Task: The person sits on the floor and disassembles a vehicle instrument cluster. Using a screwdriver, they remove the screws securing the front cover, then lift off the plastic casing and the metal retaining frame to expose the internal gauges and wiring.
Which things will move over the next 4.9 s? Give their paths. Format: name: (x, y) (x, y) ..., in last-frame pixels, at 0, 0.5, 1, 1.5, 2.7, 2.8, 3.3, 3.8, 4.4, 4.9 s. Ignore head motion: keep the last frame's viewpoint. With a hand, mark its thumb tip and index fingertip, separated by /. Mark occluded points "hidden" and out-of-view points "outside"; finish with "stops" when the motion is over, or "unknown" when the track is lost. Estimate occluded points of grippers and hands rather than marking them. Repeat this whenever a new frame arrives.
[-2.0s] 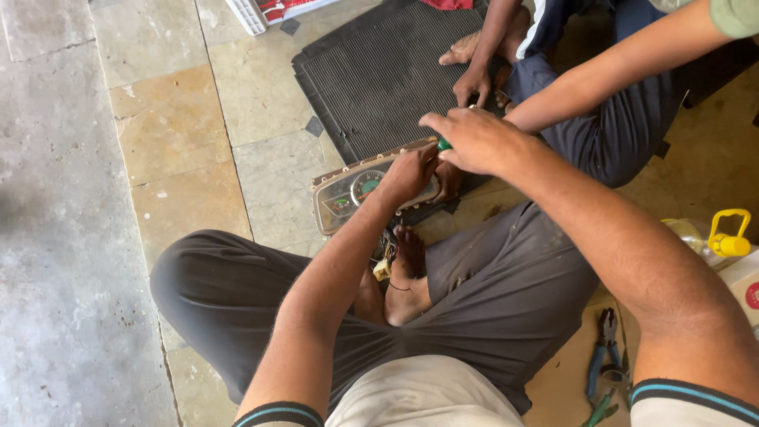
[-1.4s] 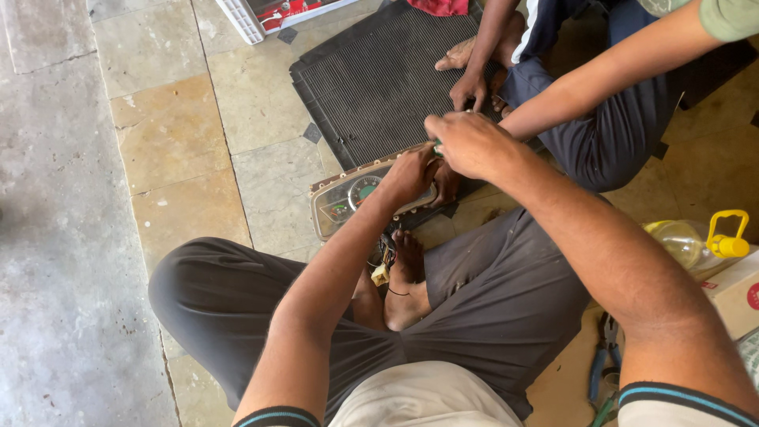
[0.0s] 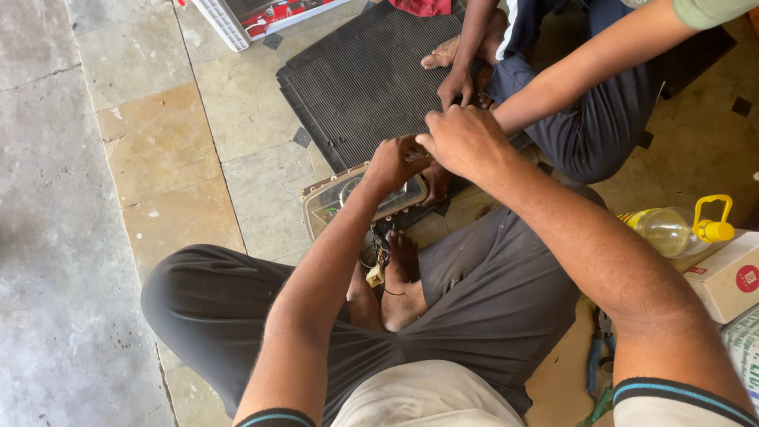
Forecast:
green-handled screwdriver with yellow shaft: hidden (422, 152) (430, 149) (439, 146) (382, 180) (366, 196) (397, 207) (405, 209) (386, 216) (390, 222)
left hand: (430, 161)/(422, 148) (434, 162)/(418, 157) (435, 169)/(420, 162) (423, 178)/(423, 164) (309, 206)/(292, 204) (331, 227)/(291, 209) (389, 229)/(332, 194) stops
right hand: (424, 143)/(440, 134) (422, 152)/(429, 141) (422, 158)/(430, 143) (429, 149)/(436, 114) (384, 179)/(394, 144) (367, 195)/(372, 166) (396, 209)/(403, 187) (403, 208)/(411, 187) (383, 219)/(387, 201) (387, 223)/(392, 207)

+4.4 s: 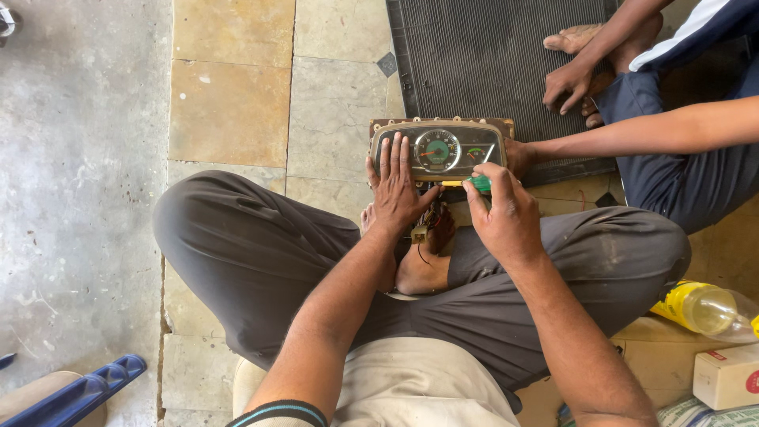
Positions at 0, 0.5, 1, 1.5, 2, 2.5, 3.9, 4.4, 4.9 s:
green-handled screwdriver with yellow shaft: (471, 183) (470, 190) (470, 183) (453, 178) (453, 176) (453, 174) (456, 167) (466, 165) (476, 173)
left hand: (442, 191)/(400, 139) (444, 194)/(403, 141) (441, 189)/(403, 140) (438, 193)/(404, 136) (446, 192)/(450, 175) (448, 184)/(446, 173) (452, 183)/(447, 168) (451, 181)/(452, 154) (433, 179)/(440, 170)
right hand: (464, 185)/(481, 168) (464, 190)/(481, 176) (459, 185)/(479, 173) (454, 177)/(457, 171) (455, 186)/(459, 182) (459, 173)/(455, 158) (454, 171)/(470, 161) (458, 172)/(469, 152) (464, 179)/(477, 153)

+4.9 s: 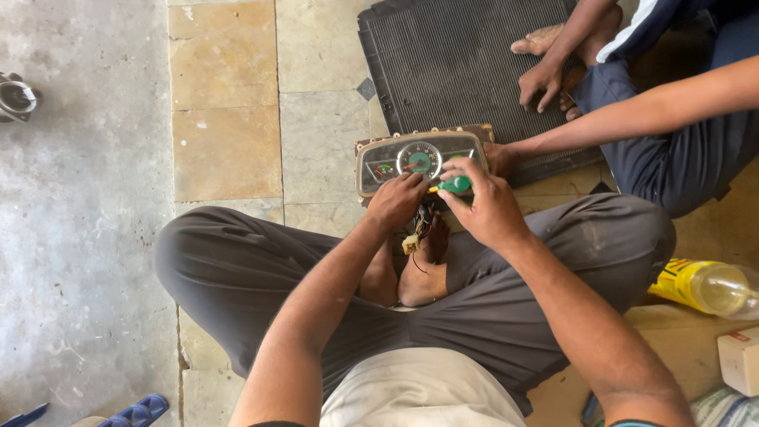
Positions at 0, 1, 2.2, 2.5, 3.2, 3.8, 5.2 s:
green-handled screwdriver with yellow shaft: (451, 186) (479, 170) (400, 194) (391, 195) hidden hidden hidden
left hand: (419, 195)/(425, 186) (378, 159)/(345, 137) (401, 201)/(354, 158) (398, 201)/(354, 158) (389, 200)/(391, 194) (377, 202)/(381, 197) (392, 198)/(388, 181)
right hand: (441, 193)/(449, 168) (480, 173)/(517, 135) (398, 200)/(398, 168) (392, 194)/(411, 192) (380, 196)/(382, 190) (385, 200)/(373, 187) (385, 194)/(383, 181)

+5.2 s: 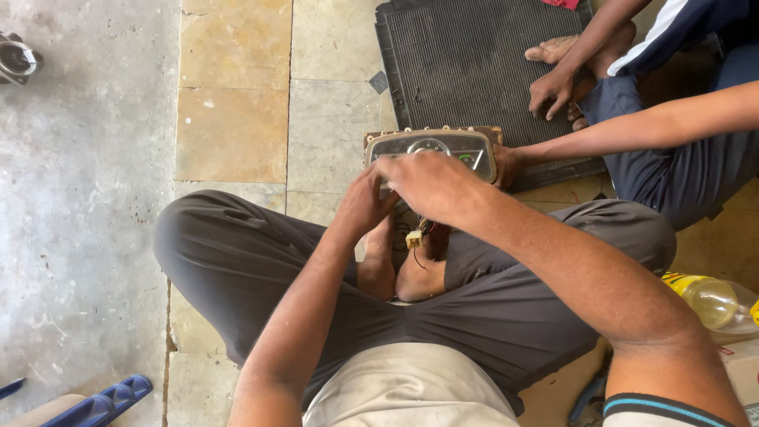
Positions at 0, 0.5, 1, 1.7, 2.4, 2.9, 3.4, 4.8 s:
green-handled screwdriver with yellow shaft: hidden hidden (401, 181) (512, 158) (526, 150) (524, 148) (403, 150) (353, 146)
left hand: (397, 190)/(394, 173) (402, 196)/(397, 178) (393, 199)/(384, 184) (395, 197)/(393, 193) (396, 204)/(391, 198) (384, 113)/(383, 108) (385, 179)/(358, 177) (387, 161)/(375, 161)
right hand: (393, 185)/(391, 172) (396, 186)/(406, 178) (409, 185)/(401, 166) (526, 155)/(539, 133) (545, 149)/(559, 130) (541, 145)/(556, 133) (402, 154)/(411, 136) (343, 130)/(375, 124)

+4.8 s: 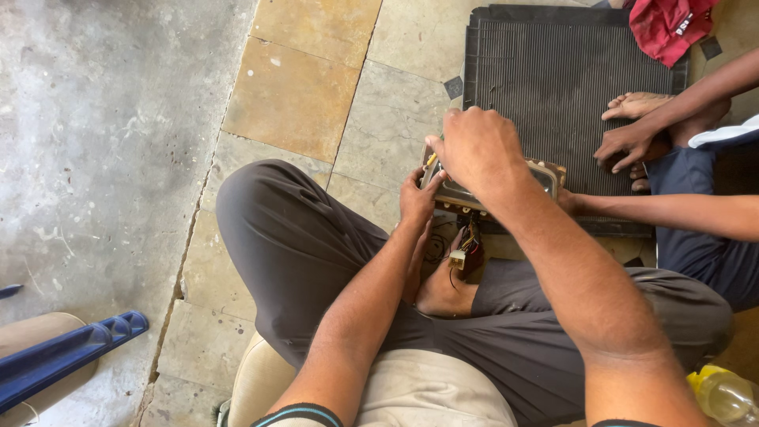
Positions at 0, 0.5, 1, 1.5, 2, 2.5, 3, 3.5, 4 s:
left hand: (443, 175)/(428, 170) (439, 176)/(427, 169) (440, 177)/(426, 171) (439, 181)/(425, 172) (430, 168)/(426, 154) (423, 177)/(416, 167) (429, 188)/(420, 179) (428, 188)/(419, 179) (424, 179)/(412, 165)
right hand: (428, 141)/(462, 143) (418, 154)/(444, 146) (436, 157)/(429, 139) (422, 163)/(422, 148) (437, 159)/(431, 140) (428, 156)/(431, 132) (429, 155)/(441, 142) (424, 164)/(435, 152) (436, 160)/(439, 152)

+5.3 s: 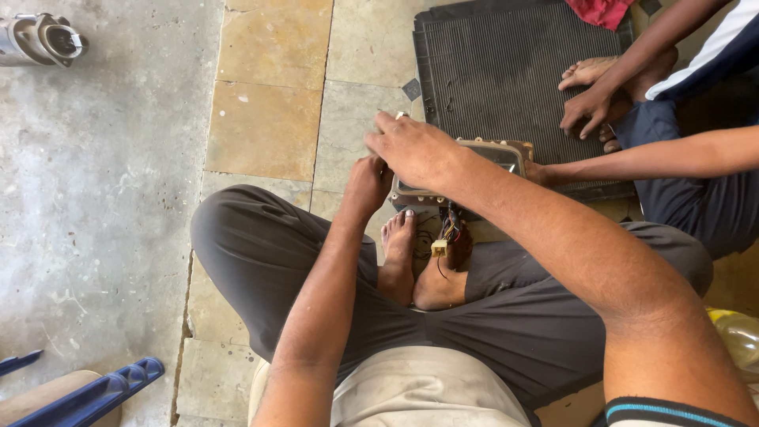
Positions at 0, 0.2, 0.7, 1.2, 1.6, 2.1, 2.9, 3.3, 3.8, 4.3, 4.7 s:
green-handled screwdriver with yellow shaft: hidden hidden (399, 148) (545, 133) (586, 130) (446, 127) (440, 120) (440, 119) (423, 126) (429, 125) (427, 117)
left hand: (395, 162)/(393, 156) (398, 161)/(389, 151) (392, 170)/(394, 163) (407, 157)/(404, 156) (417, 120)/(417, 108) (406, 150)/(413, 142) (408, 149)/(415, 141) (409, 148)/(415, 141) (405, 145)/(408, 133) (424, 136)/(426, 124) (430, 132)/(418, 130)
right hand: (386, 158)/(385, 137) (387, 154)/(401, 134) (403, 143)/(373, 118) (549, 139)/(572, 105) (595, 131)/(625, 120) (446, 125)/(453, 105) (438, 116)/(444, 96) (437, 116)/(443, 95) (422, 115)/(443, 109) (434, 121)/(442, 114) (425, 108)/(453, 97)

